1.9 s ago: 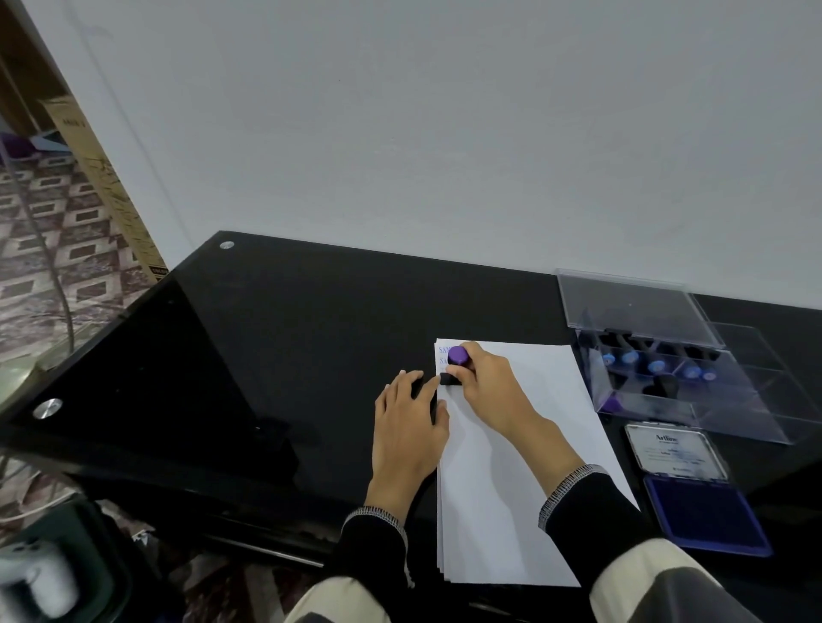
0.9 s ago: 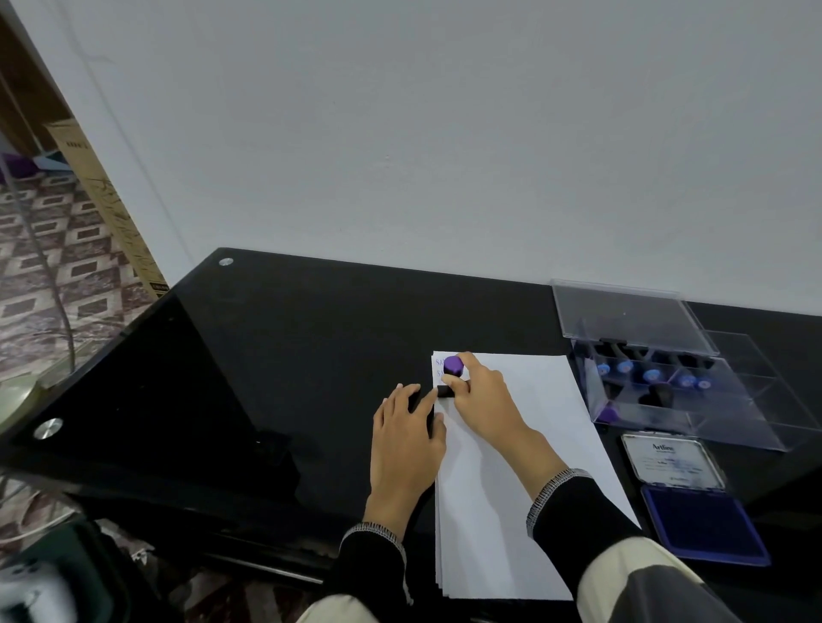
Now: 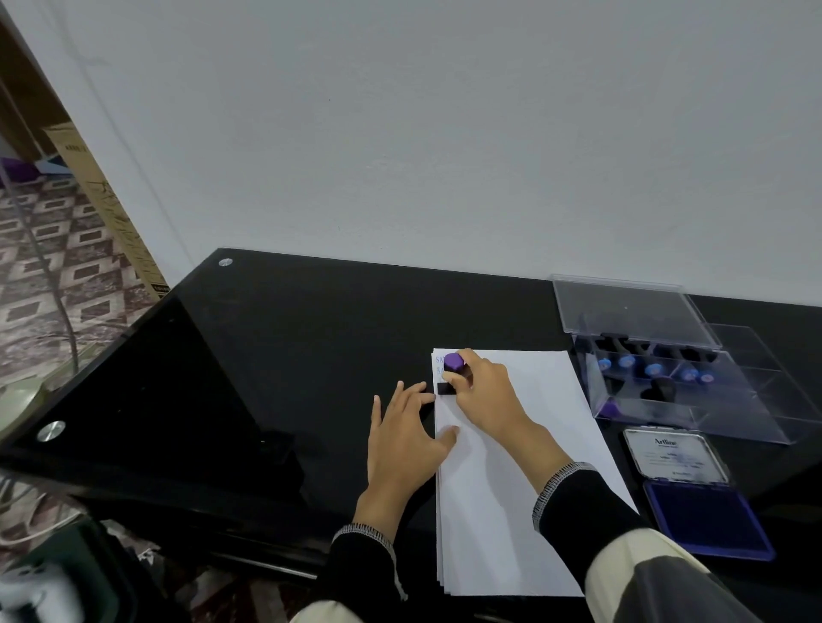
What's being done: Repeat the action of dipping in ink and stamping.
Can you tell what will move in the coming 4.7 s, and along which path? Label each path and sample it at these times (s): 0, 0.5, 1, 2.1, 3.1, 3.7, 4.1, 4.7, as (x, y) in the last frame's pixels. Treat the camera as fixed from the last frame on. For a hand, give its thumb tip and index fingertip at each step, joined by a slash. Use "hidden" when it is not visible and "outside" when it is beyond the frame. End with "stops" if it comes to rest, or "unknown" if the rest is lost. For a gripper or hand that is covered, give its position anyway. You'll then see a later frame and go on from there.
purple-topped black rubber stamp: (452, 374) (452, 374) (452, 373) (453, 375) (526, 364) (556, 383) (799, 423) (678, 365)
left hand: (454, 422)/(436, 390) (453, 450)/(438, 391) (456, 451)/(438, 391) (455, 451)/(438, 391) (457, 452)/(440, 392) (460, 430)/(464, 370) (628, 410)/(625, 381) (615, 408)/(624, 387)
right hand: (446, 373)/(451, 352) (447, 375)/(453, 353) (447, 370)/(453, 356) (448, 378)/(455, 359) (537, 363)/(519, 363) (544, 393)/(553, 375) (775, 430)/(796, 409) (669, 372)/(665, 355)

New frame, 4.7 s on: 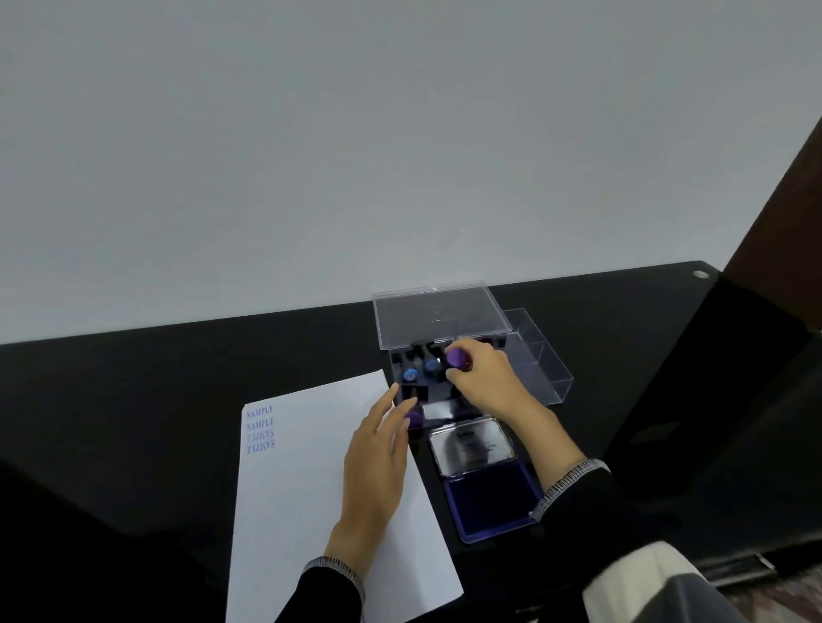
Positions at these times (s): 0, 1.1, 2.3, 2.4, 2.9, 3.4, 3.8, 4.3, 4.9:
purple-topped black rubber stamp: (453, 362) (440, 384) stops
purple-topped black rubber stamp: (415, 409) (415, 409) (524, 442) (525, 459) (498, 468) (491, 479) stops
left hand: (406, 419)/(414, 396) (403, 422)/(412, 396) (471, 511)/(455, 455) (485, 558)/(452, 457) (478, 541)/(451, 462) (479, 540)/(450, 461) (479, 540)/(450, 461) (417, 467)/(411, 432) (265, 481)/(251, 452)
right hand: (449, 370)/(444, 355) (430, 374)/(436, 369) (508, 413)/(530, 446) (500, 431)/(531, 467) (484, 450)/(497, 467) (484, 460)/(493, 472) stops

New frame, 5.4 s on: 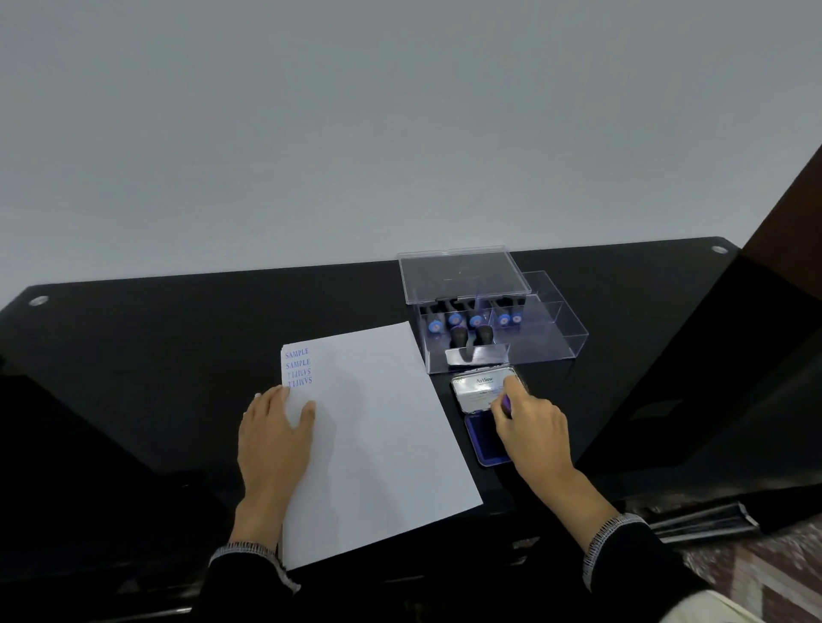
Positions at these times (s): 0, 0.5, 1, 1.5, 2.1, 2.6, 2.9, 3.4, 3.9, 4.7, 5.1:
purple-topped black rubber stamp: (506, 410) (426, 382) (296, 366) (295, 374) (297, 375) (297, 377) (297, 377) (300, 374) (352, 351) (514, 361) (563, 404)
left hand: (306, 403)/(282, 387) (281, 402)/(283, 387) (276, 401)/(278, 387) (275, 404)/(278, 387) (274, 403)/(279, 386) (274, 401)/(272, 388) (276, 401)/(270, 386) (277, 400)/(269, 383) (278, 401)/(270, 385) (427, 409)/(437, 400) (500, 459)/(472, 404)
right hand: (499, 399)/(507, 404) (414, 367)/(431, 388) (283, 362)/(295, 365) (280, 371)/(295, 371) (280, 373)/(296, 372) (281, 376)/(295, 371) (282, 377)/(296, 372) (286, 372)/(301, 372) (359, 336)/(351, 347) (527, 359)/(512, 357) (569, 382)/(562, 402)

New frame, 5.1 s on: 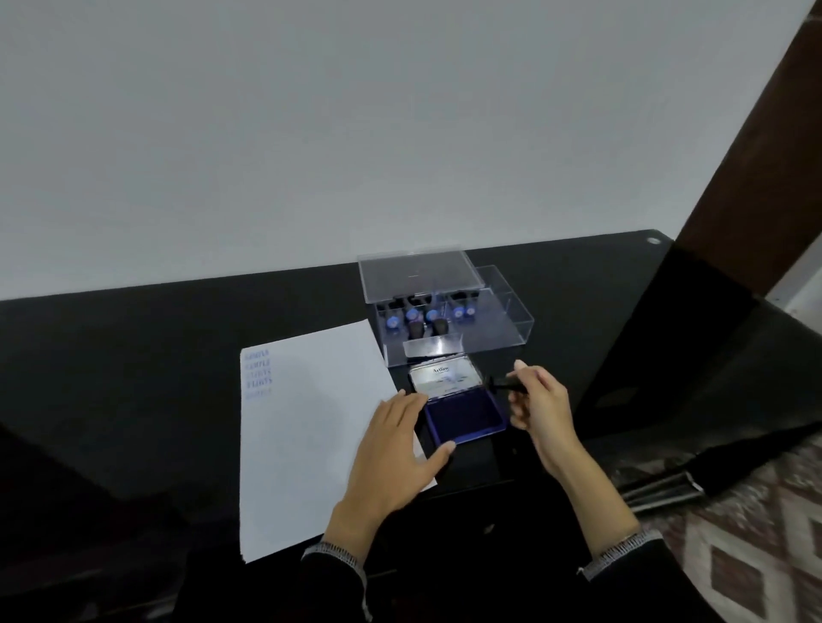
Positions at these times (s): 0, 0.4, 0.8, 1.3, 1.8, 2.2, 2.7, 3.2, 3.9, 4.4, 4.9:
purple-topped black rubber stamp: (510, 384) (498, 394) (486, 397) (472, 402) (475, 400) (476, 398) (480, 401) (482, 401) (475, 395) (482, 406) (408, 409)
left hand: (452, 438)/(427, 391) (449, 438)/(422, 386) (449, 439)/(422, 387) (447, 439)/(423, 388) (449, 438)/(424, 387) (361, 398)/(369, 383) (253, 429)/(261, 412) (256, 428)/(258, 411) (260, 430)/(247, 409) (246, 431)/(240, 408) (243, 432)/(238, 407)
right hand: (514, 363)/(509, 382) (491, 375)/(497, 400) (480, 384)/(494, 400) (473, 406)/(483, 410) (473, 404)/(482, 407) (471, 391)/(482, 398) (475, 397)/(485, 406) (471, 390)/(482, 397) (463, 384)/(470, 392) (473, 400)/(480, 408) (400, 403)/(409, 408)

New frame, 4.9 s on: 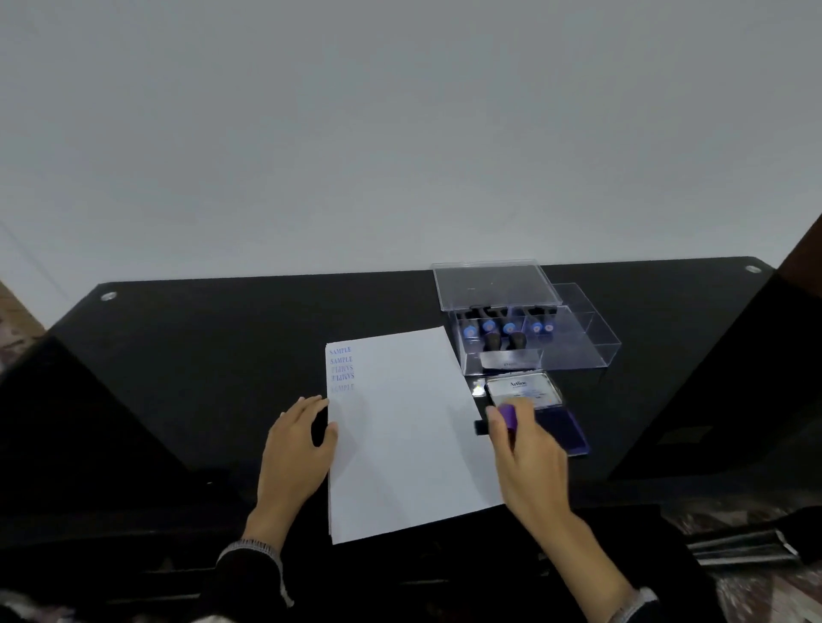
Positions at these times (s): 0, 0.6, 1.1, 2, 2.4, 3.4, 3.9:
purple-topped black rubber stamp: (498, 420) (353, 367) (347, 377) stops
right hand: (492, 412)/(496, 418) (342, 363)/(350, 361) (337, 378)/(344, 371) (334, 382)/(342, 369) (335, 382)/(343, 371) (333, 378)/(345, 362) (333, 377)/(344, 363)

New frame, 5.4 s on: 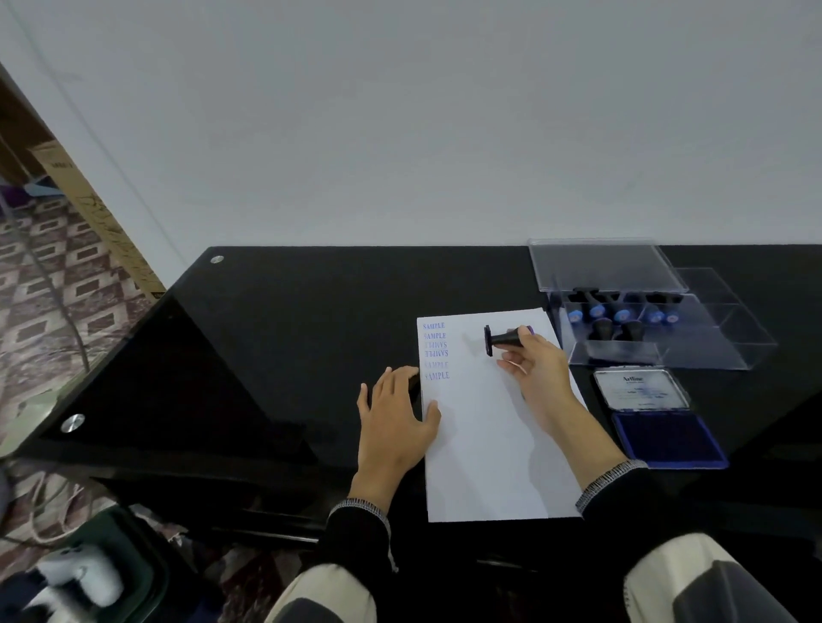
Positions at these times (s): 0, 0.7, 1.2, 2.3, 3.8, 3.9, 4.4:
purple-topped black rubber stamp: (506, 339) (748, 414) (733, 422) (668, 421) (666, 413) (672, 425) (664, 410)
left hand: (432, 399)/(419, 370) (649, 442)/(628, 399) (653, 463)/(621, 398) (610, 424)/(604, 382) (427, 398)/(423, 373) stops
right hand: (518, 330)/(508, 335) (769, 403)/(765, 401) (725, 416)/(723, 391) (672, 431)/(658, 390) (657, 407)/(658, 393) (663, 422)/(665, 406) (654, 402)/(656, 390)

